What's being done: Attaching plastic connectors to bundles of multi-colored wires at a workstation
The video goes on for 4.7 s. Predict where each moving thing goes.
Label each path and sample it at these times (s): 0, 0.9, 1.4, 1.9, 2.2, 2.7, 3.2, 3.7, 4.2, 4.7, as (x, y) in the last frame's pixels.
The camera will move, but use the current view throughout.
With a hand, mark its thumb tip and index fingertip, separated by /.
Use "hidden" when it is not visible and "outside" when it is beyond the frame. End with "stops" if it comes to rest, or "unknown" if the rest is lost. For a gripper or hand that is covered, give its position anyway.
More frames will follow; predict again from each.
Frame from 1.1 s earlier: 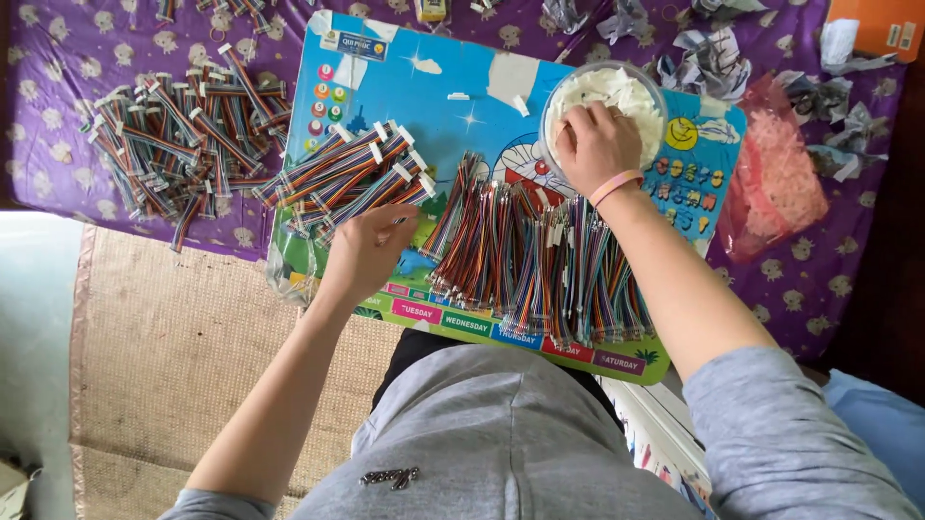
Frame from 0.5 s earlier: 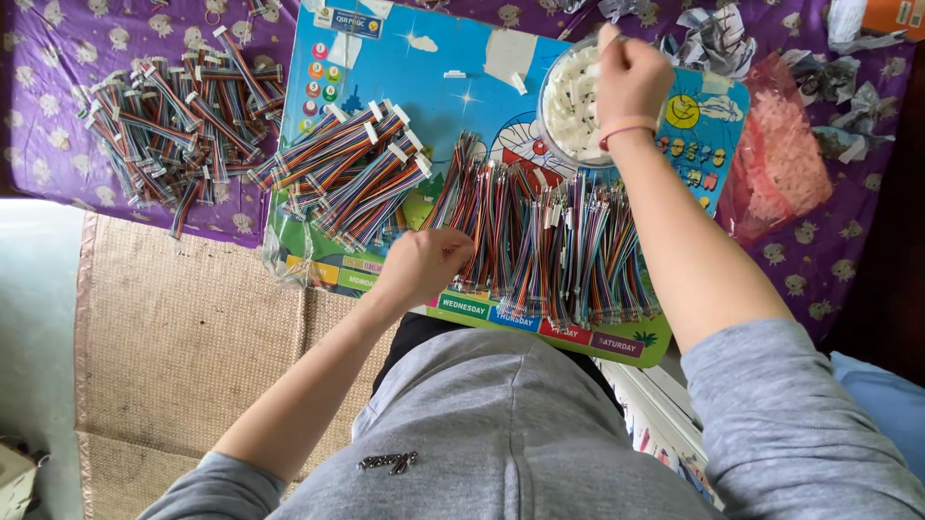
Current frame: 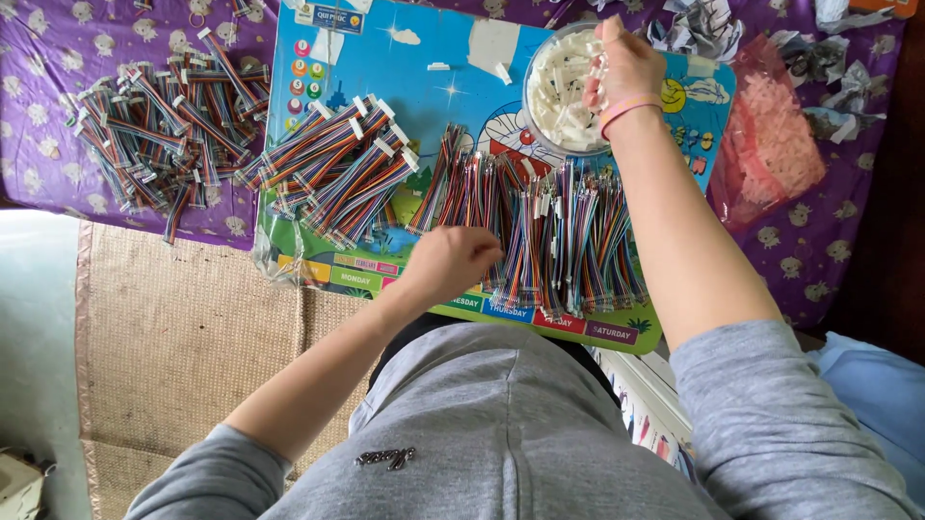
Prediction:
multi-colored wire bundle: hidden (479, 227) (517, 205) (529, 187) (497, 194) (502, 229) (492, 305) (477, 308) (470, 294) (481, 301)
handful of white plastic connectors: (597, 75) (573, 221) (557, 321) (562, 314) (565, 307) (570, 295) (576, 283) (574, 286) (573, 284) (563, 281)
left hand: (496, 246)/(498, 259) (461, 272)/(453, 280) (534, 246)/(533, 267) (562, 267)/(570, 286) (527, 213)/(539, 215) (492, 153)/(512, 155) (542, 272)/(542, 284) (541, 272)/(539, 286) (524, 250)/(525, 263) (534, 279)/(539, 291)
right hand: (608, 16)/(595, 36) (528, 226)/(515, 257) (531, 270)/(527, 300) (536, 275)/(534, 294) (522, 287)/(523, 305) (531, 311)/(524, 321) (547, 236)/(539, 247) (547, 245)/(540, 260) (564, 221)/(536, 227) (540, 237)/(533, 230)

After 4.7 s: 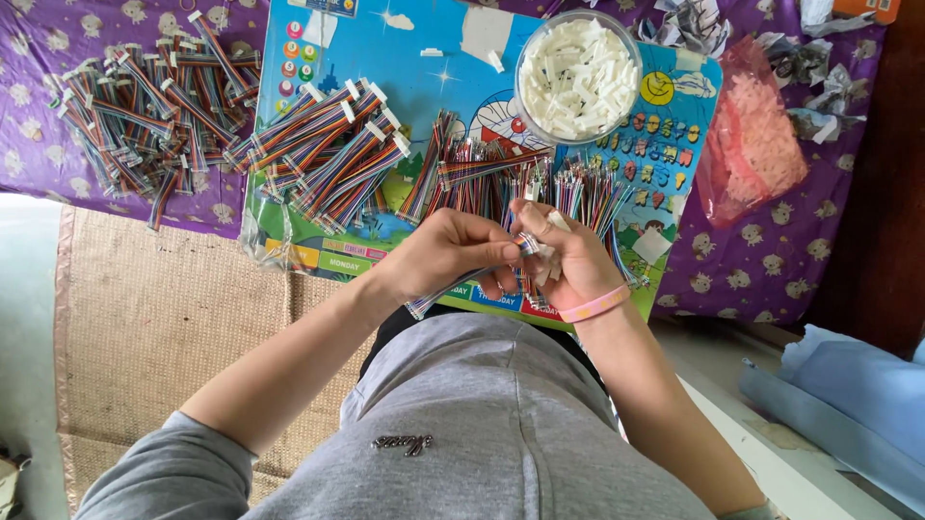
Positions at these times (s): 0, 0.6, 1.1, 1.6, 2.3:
multi-colored wire bundle: (465, 276) (453, 261) (441, 249) (429, 247) (426, 252)
handful of white plastic connectors: (548, 261) (543, 259) (550, 240) (557, 245) (556, 247)
left hand: (517, 254)/(523, 267) (508, 237)/(512, 250) (500, 240)/(500, 251) (486, 252)/(483, 260) (484, 251)/(483, 266)
right hand: (525, 216)/(518, 211) (524, 240)/(516, 229) (521, 240)/(511, 225) (525, 247)/(512, 232) (520, 248)/(513, 234)

